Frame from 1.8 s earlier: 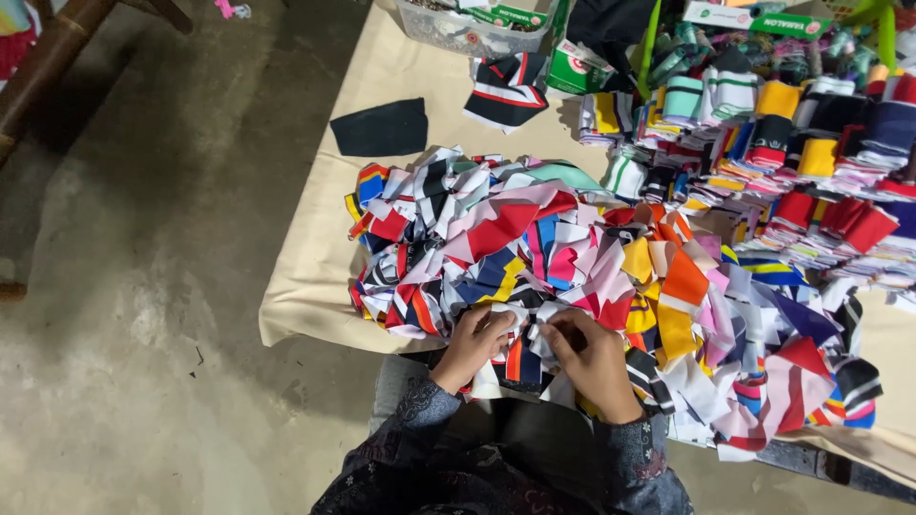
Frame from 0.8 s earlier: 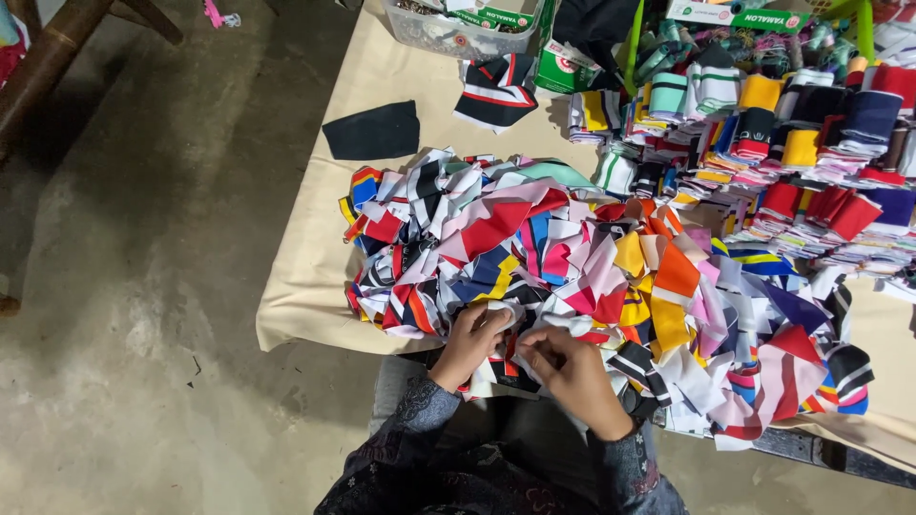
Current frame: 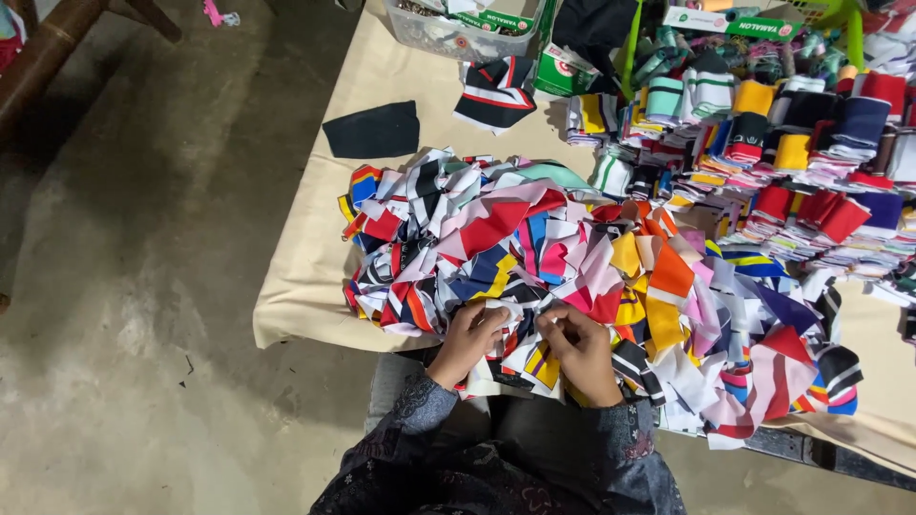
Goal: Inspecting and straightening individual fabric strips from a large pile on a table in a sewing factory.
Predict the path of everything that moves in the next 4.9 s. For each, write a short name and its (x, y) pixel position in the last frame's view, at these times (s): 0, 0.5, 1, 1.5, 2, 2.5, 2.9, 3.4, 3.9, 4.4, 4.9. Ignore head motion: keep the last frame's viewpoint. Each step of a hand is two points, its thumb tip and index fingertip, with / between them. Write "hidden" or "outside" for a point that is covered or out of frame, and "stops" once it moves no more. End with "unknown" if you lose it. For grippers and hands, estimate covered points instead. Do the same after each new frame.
cream and yellow striped fabric strips: (527, 348) (528, 349) (527, 349) (528, 347) (529, 349) (528, 349) (527, 348) (510, 351) (496, 348) (524, 326) (511, 323)
left hand: (511, 303)/(512, 315) (510, 304)/(511, 316) (508, 303)/(512, 312) (507, 301)/(509, 314) (507, 304)/(510, 315) (508, 303)/(511, 313) (510, 301)/(512, 313) (504, 309)/(515, 311) (499, 302)/(522, 317) (500, 292)/(504, 330) (493, 293)/(507, 284)
right hand: (542, 324)/(538, 318) (543, 324)/(538, 318) (543, 325)/(540, 318) (546, 323)/(543, 317) (546, 323)/(543, 315) (545, 325)/(542, 317) (545, 324)/(542, 317) (520, 339)/(516, 331) (490, 352)/(489, 344) (550, 308)/(559, 302) (518, 339)/(522, 355)

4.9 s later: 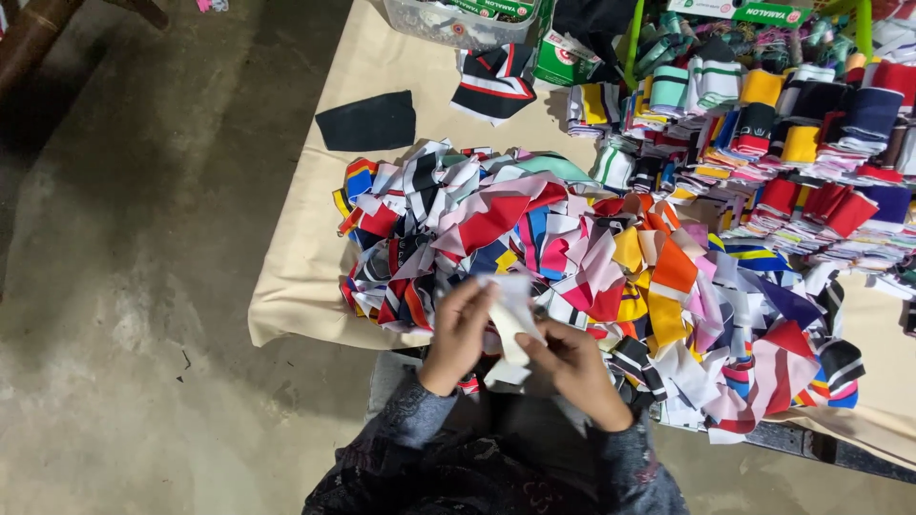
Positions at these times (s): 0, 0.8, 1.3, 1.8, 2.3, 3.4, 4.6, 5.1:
cream and yellow striped fabric strips: (511, 323) (502, 317) (492, 316) (524, 363) (604, 363) (505, 354) (533, 340) (531, 339)
left hand: (493, 293)/(507, 283) (404, 268)/(392, 248) (363, 264)/(355, 246) (540, 377)/(562, 361) (519, 381)/(555, 372) (481, 343)/(481, 292) (475, 311)/(478, 308) (499, 330)/(513, 325)
right hand: (518, 340)/(522, 357) (591, 352)/(587, 351) (619, 382)/(605, 364) (580, 391)/(558, 389) (688, 382)/(673, 339) (551, 419)/(549, 423) (592, 349)/(583, 343) (615, 355)/(630, 317)

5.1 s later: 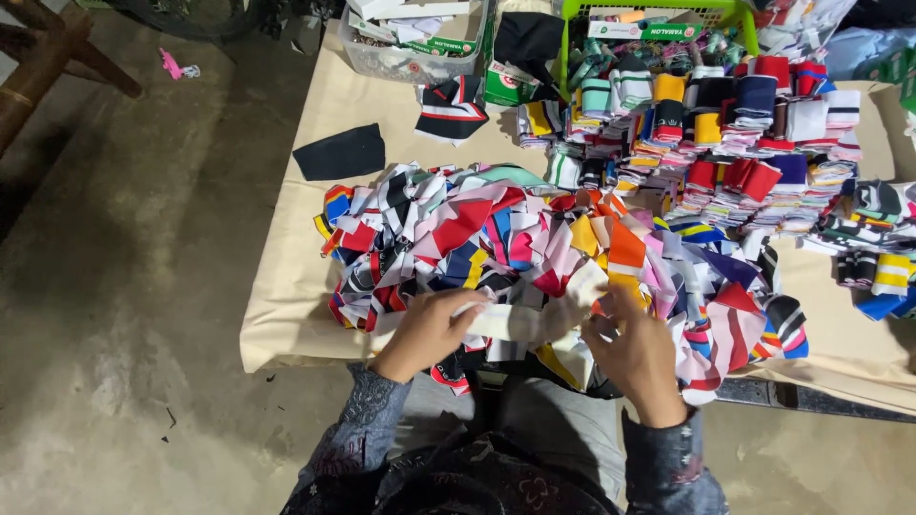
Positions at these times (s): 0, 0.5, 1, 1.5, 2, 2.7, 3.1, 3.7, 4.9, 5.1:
cream and yellow striped fabric strips: (508, 322) (508, 353) (478, 333) (531, 239) (529, 234) (525, 231) (514, 233) (512, 237) (505, 236) (503, 233)
left hand: (477, 313)/(490, 307) (491, 327)/(505, 330) (450, 309)/(459, 305) (515, 217)/(511, 222) (506, 210)/(502, 210) (502, 211)/(502, 216) (484, 208)/(481, 207) (481, 206)/(475, 205) (467, 218)/(462, 216) (466, 210)/(462, 210)
right hand: (585, 330)/(594, 294) (527, 356)/(519, 339) (532, 361)/(527, 317) (531, 237)/(532, 242) (544, 237)/(546, 235) (553, 236)/(548, 226) (544, 236)/(539, 228) (548, 236)/(542, 229) (545, 237)/(536, 224) (542, 233)/(536, 218)

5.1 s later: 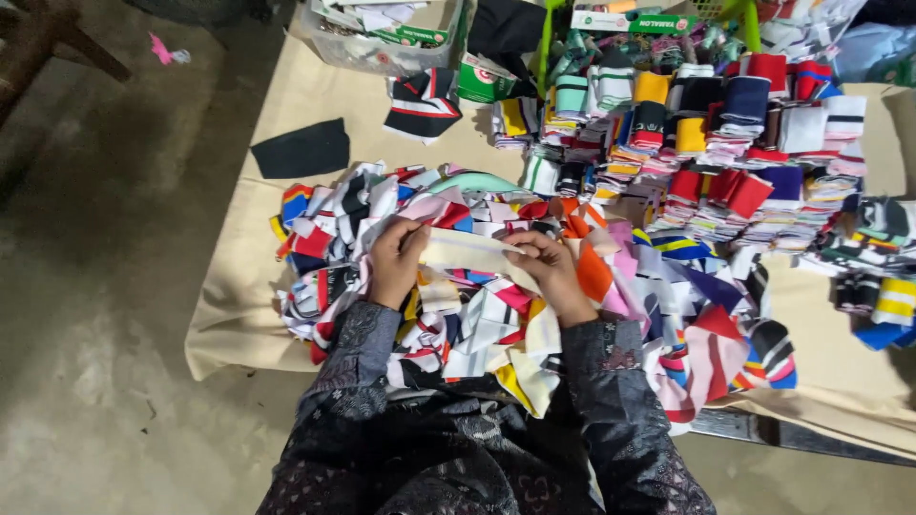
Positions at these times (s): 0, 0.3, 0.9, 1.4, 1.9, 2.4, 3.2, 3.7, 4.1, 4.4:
cream and yellow striped fabric strips: (469, 253) (476, 254) (482, 270) (481, 287) (475, 301) (517, 336) (494, 344) (491, 350) (494, 338) (467, 321)
left hand: (429, 228)/(425, 227) (436, 229)/(432, 229) (450, 242)/(448, 243) (451, 248)/(449, 249) (416, 242)/(413, 240) (484, 343)/(498, 346) (476, 353)/(477, 332) (438, 338)/(442, 325) (411, 323)/(414, 310) (386, 281)/(384, 277)
right hand: (511, 256)/(506, 238) (521, 256)/(520, 237) (524, 275)/(526, 257) (530, 311)/(522, 299) (542, 349)/(542, 350) (504, 360)/(515, 301) (503, 354)/(502, 342) (568, 356)/(565, 343) (604, 358)/(596, 345) (567, 376)/(563, 359)

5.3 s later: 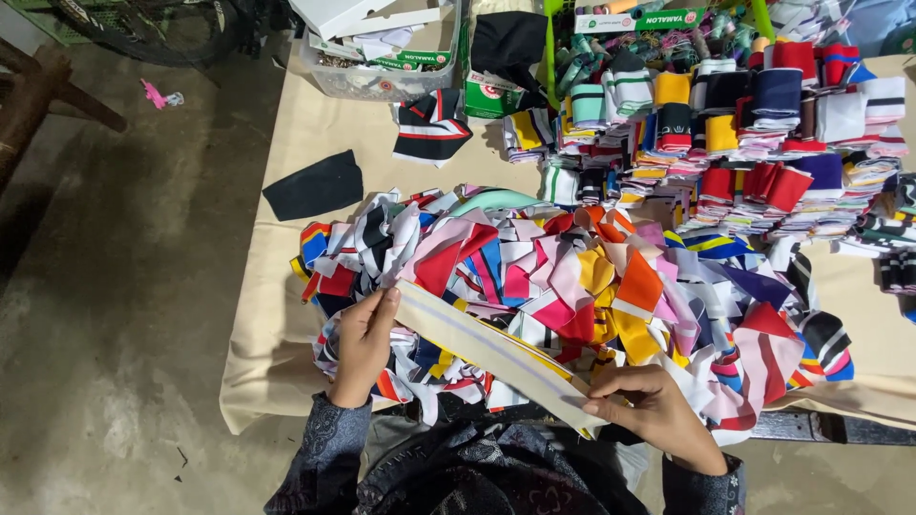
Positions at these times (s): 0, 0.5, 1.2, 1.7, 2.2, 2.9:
cream and yellow striped fabric strips: (494, 355) (495, 355) (488, 343) (490, 338) (488, 329) (556, 352)
left hand: (395, 297)/(412, 303) (413, 305)/(414, 287) (392, 294)/(399, 284) (392, 295)/(400, 286) (387, 288)/(396, 283) (586, 315)/(594, 304)
right hand: (585, 409)/(579, 398) (563, 403)/(567, 394) (576, 381)/(567, 377) (564, 373)/(563, 363) (564, 342)/(556, 318) (568, 341)/(568, 322)

